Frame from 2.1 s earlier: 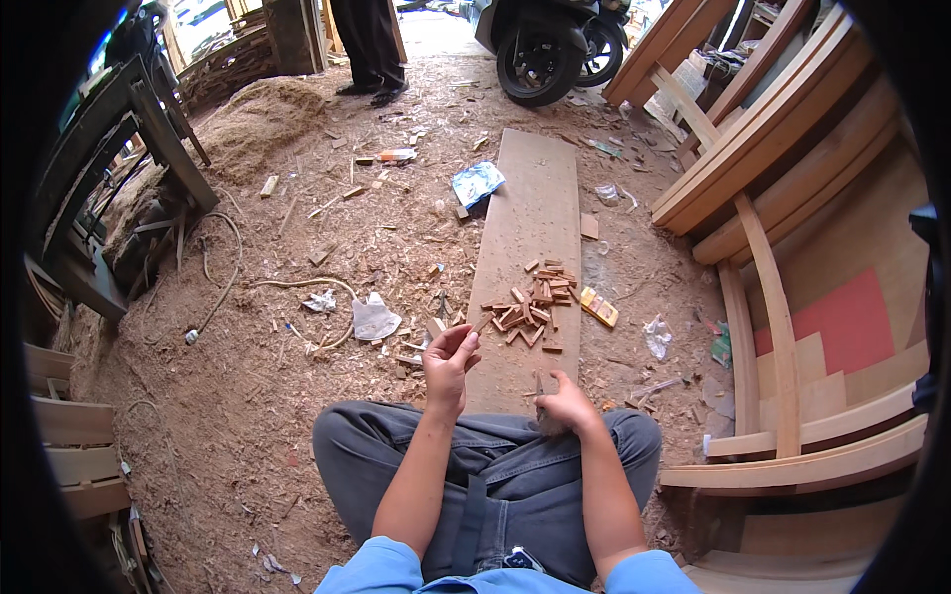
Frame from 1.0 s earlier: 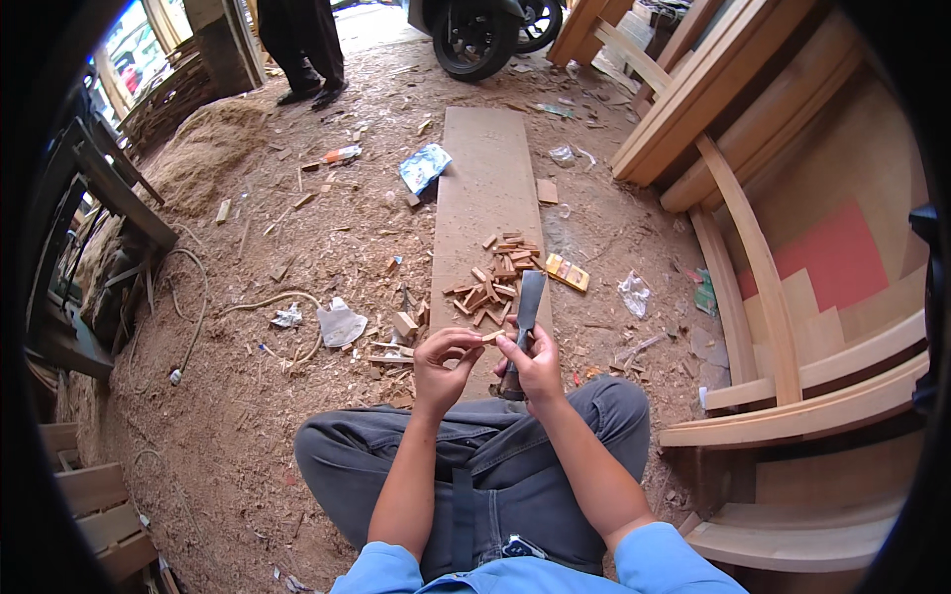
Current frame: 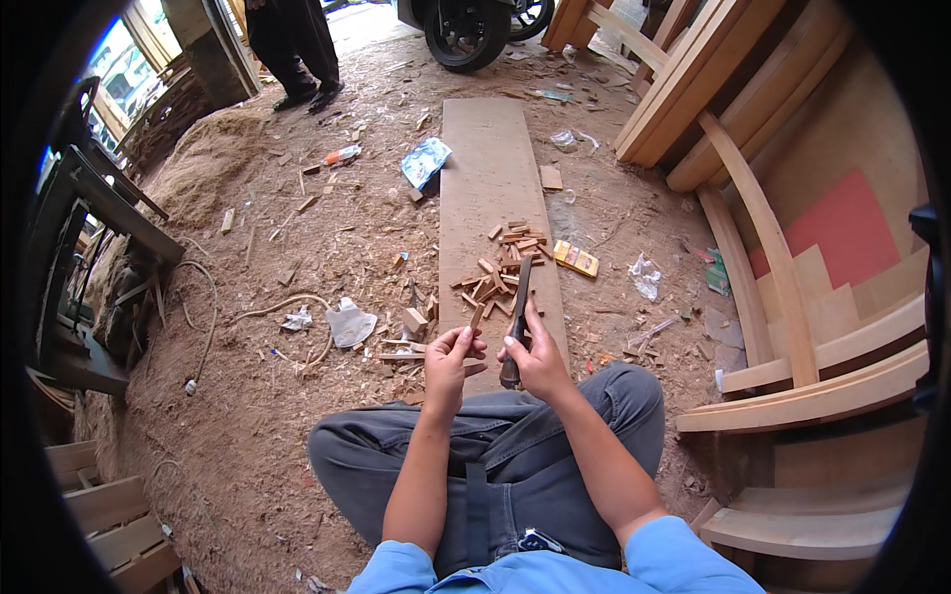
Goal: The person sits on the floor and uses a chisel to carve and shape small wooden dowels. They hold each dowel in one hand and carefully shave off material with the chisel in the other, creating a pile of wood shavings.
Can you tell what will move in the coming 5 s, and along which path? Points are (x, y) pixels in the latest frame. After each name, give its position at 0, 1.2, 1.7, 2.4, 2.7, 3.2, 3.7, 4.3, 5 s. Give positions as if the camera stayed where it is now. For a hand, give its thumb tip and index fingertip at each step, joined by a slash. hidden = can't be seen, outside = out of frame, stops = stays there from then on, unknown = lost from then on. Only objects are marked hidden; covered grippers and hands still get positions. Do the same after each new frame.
chisel with frayed wooden handle: (517, 322) (484, 358) (508, 334) (480, 356) (530, 313) (505, 336) (502, 337) (526, 324) (518, 344)
small wooden dowel: (475, 318) (450, 309) (439, 306) (446, 309) (487, 333) (440, 311) (453, 315) (493, 340) (491, 337)
left hand: (468, 329)/(479, 333) (448, 319)/(457, 326) (438, 316)/(446, 327) (446, 319)/(457, 323) (478, 335)/(484, 341) (437, 323)/(449, 331) (445, 322)/(461, 332) (479, 342)/(486, 366) (489, 343)/(483, 334)
right hand: (503, 341)/(520, 294) (488, 374)/(475, 334) (503, 338)/(505, 298) (485, 369)/(470, 332) (522, 314)/(529, 277) (497, 342)/(502, 302) (489, 351)/(501, 300) (505, 327)/(538, 284) (505, 330)/(528, 307)

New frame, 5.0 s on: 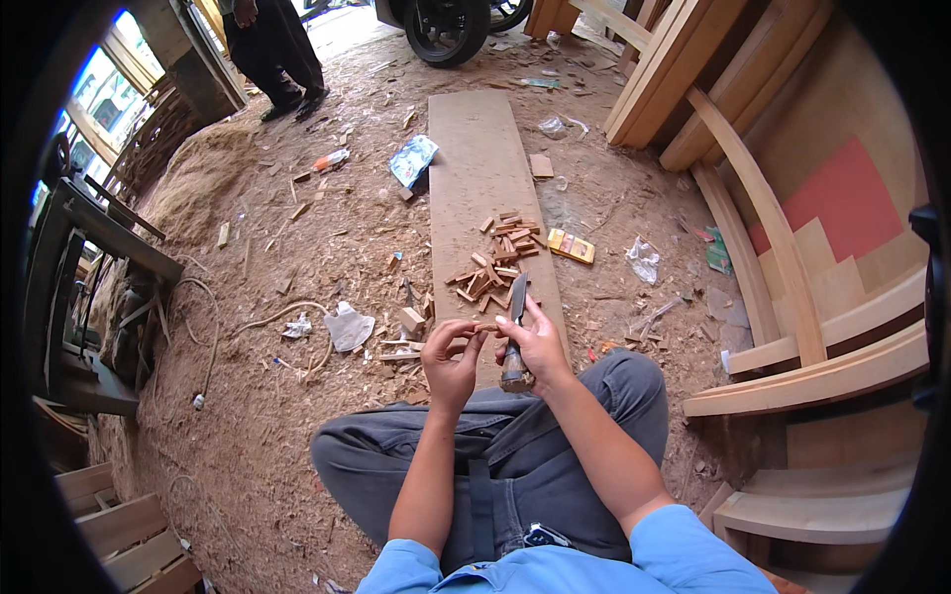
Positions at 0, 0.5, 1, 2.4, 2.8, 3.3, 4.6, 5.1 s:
chisel with frayed wooden handle: (514, 333) (504, 336) (509, 330) (529, 296) (505, 293) (497, 295) (479, 314) (482, 314)
small wooden dowel: (486, 327) (476, 328) (466, 327) (464, 333) (464, 350) (466, 356) (474, 354) (474, 357)
left hand: (483, 333)/(476, 325) (474, 322)/(470, 310) (458, 318)/(459, 303) (463, 336)/(461, 330) (461, 351)/(460, 345) (462, 354)/(458, 350) stops
right hand: (499, 319)/(522, 294) (493, 335)/(509, 298) (512, 340)/(502, 302) (513, 292)/(526, 281) (499, 297)/(508, 281) (469, 281)/(479, 276) (476, 294)/(466, 309) (481, 289)/(468, 302)

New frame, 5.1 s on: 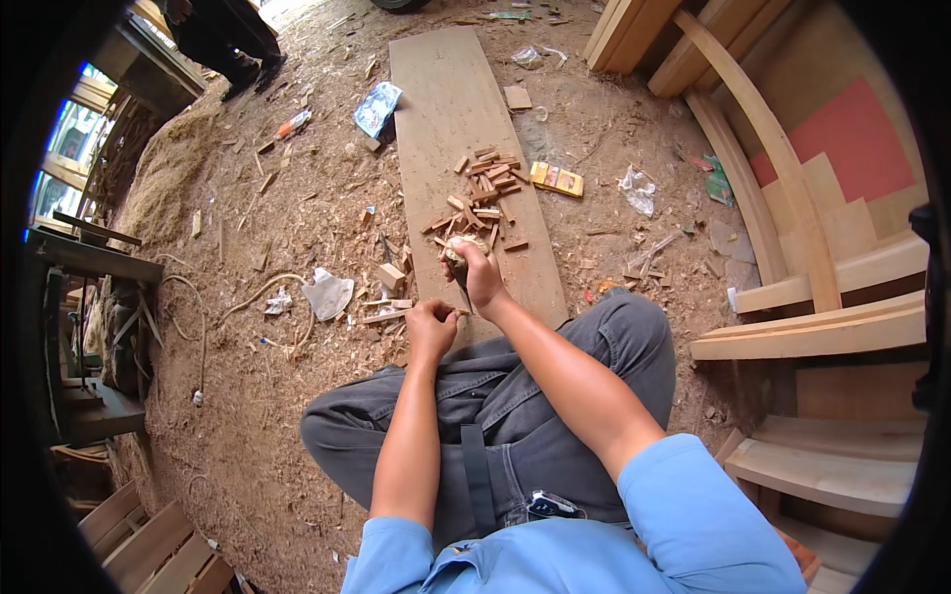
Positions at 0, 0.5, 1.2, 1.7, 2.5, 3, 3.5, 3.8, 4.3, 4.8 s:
chisel with frayed wooden handle: (462, 269) (459, 272) (464, 263) (461, 271) (459, 272) (461, 267) (491, 228) (485, 228) (463, 249) (457, 267)
small wooden dowel: (462, 313) (463, 312) (461, 311) (461, 312) (461, 311) (460, 311) (437, 265) (432, 257) (459, 303) (458, 306)
left hand: (455, 312)/(450, 310) (454, 313)/(450, 311) (455, 311)/(448, 311) (456, 311)/(448, 311) (455, 311)/(449, 310) (454, 312)/(448, 309) (429, 274)/(428, 270) (424, 269)/(422, 264) (453, 304)/(450, 302) (453, 305)/(449, 304)
right hand: (458, 242)/(446, 258) (455, 246)/(444, 263) (464, 240)/(446, 252) (455, 245)/(445, 260) (450, 247)/(444, 264) (454, 246)/(443, 257) (478, 208)/(470, 219) (468, 210)/(463, 217) (454, 228)/(443, 241) (448, 242)/(438, 258)

